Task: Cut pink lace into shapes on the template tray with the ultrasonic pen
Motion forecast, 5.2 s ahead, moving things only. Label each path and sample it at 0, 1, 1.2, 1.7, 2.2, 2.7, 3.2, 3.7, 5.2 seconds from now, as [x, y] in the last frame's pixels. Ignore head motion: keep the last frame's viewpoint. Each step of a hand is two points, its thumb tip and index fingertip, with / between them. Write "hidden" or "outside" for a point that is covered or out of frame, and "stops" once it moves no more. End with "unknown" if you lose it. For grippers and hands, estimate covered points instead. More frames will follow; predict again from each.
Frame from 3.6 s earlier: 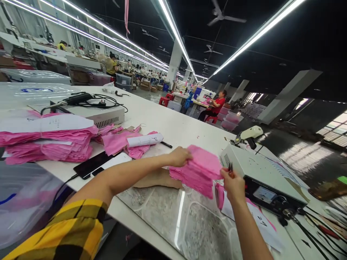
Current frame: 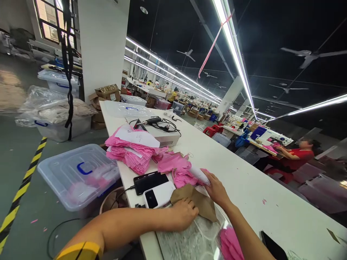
brown cardboard pattern: [195, 201] [200, 203] [201, 203] [205, 195] [210, 187] [205, 195] [207, 189] hidden [184, 158]
right hand: [207, 183]/[200, 170] [203, 175]/[198, 165] [204, 182]/[198, 175] [220, 238]/[220, 211] [251, 246]/[247, 226] outside/[252, 252] unknown

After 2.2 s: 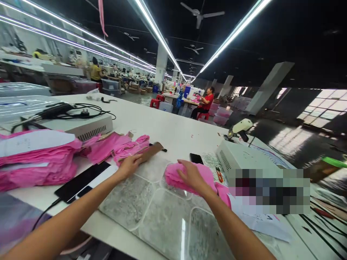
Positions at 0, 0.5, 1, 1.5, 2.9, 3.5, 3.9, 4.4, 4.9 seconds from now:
brown cardboard pattern: [150, 152] [149, 160] [148, 156] hidden [118, 142] stops
white paper pattern: [259, 217] [259, 217] [259, 217] [259, 217] [254, 210] [190, 186] [142, 165] [146, 164] [147, 168]
left hand: [142, 161]/[145, 160] [145, 169]/[144, 163] [144, 163]/[142, 157] unknown
right hand: [178, 170]/[176, 161] [182, 175]/[179, 173] unknown

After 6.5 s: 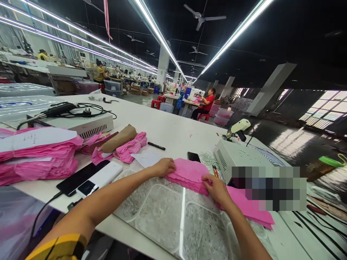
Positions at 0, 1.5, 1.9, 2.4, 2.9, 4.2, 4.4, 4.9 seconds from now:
pink lace piece: [189, 170] outside [171, 173] [162, 201] [161, 200] stops
left hand: [177, 171]/[178, 167] [109, 235]/[103, 250] [149, 169]/[151, 173] [150, 204]/[157, 203] [143, 197]/[152, 184] [176, 176]/[178, 176] [175, 176]/[177, 176] [189, 163]/[189, 158]
right hand: [204, 181]/[200, 180] outside [192, 184]/[188, 182] [210, 209]/[204, 201] [205, 242]/[197, 219] [196, 166]/[199, 167] [198, 164]/[200, 166] [200, 163]/[199, 165]

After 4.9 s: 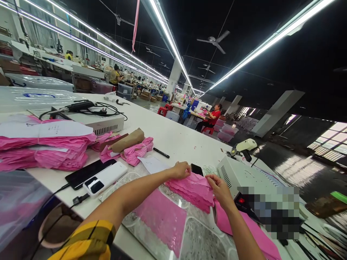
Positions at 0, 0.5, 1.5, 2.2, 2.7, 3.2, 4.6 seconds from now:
pink lace piece: [196, 182] [202, 201] [222, 259] outside outside outside outside
left hand: [194, 175]/[194, 170] [200, 191]/[202, 189] [205, 253]/[214, 252] outside [208, 245]/[209, 242] outside/[212, 253] [234, 217]/[230, 212]
right hand: [206, 177]/[204, 179] [208, 209]/[207, 205] outside outside outside outside [243, 230]/[239, 225]

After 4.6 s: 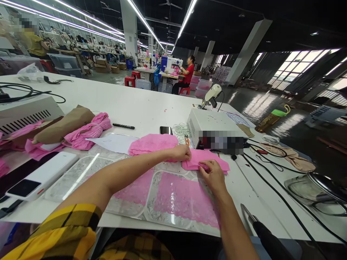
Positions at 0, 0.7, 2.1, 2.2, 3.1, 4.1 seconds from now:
plain pink mesh piece: [203, 159] [185, 184] [189, 196] [189, 196] [190, 195] [176, 191]
left hand: [194, 159]/[192, 156] [171, 182]/[170, 184] [196, 213]/[196, 215] [196, 214]/[196, 215] [194, 210]/[197, 213] [184, 212]/[183, 214]
right hand: [200, 165]/[199, 163] [204, 193]/[199, 190] [214, 221]/[206, 213] [214, 221]/[205, 214] [209, 215]/[204, 225] [187, 201]/[190, 205]

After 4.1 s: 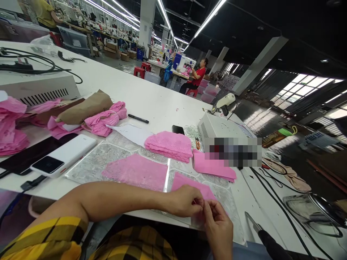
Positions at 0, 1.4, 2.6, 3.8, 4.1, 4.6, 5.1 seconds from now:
plain pink mesh piece: [194, 190] [193, 197] [193, 197] [193, 197] [200, 197] stops
plain pink mesh piece: hidden [152, 179] [141, 176] [138, 168] stops
left hand: [199, 210]/[198, 211] [142, 163]/[145, 169] [119, 163]/[128, 157] [154, 193]/[164, 179] [175, 205]/[184, 192] [181, 201]/[193, 196] [181, 201]/[196, 197]
right hand: [204, 200]/[203, 205] [175, 175]/[176, 179] [162, 193]/[162, 198] [196, 188]/[194, 179] [221, 208]/[220, 199] [233, 219]/[229, 212] [237, 222]/[234, 214]

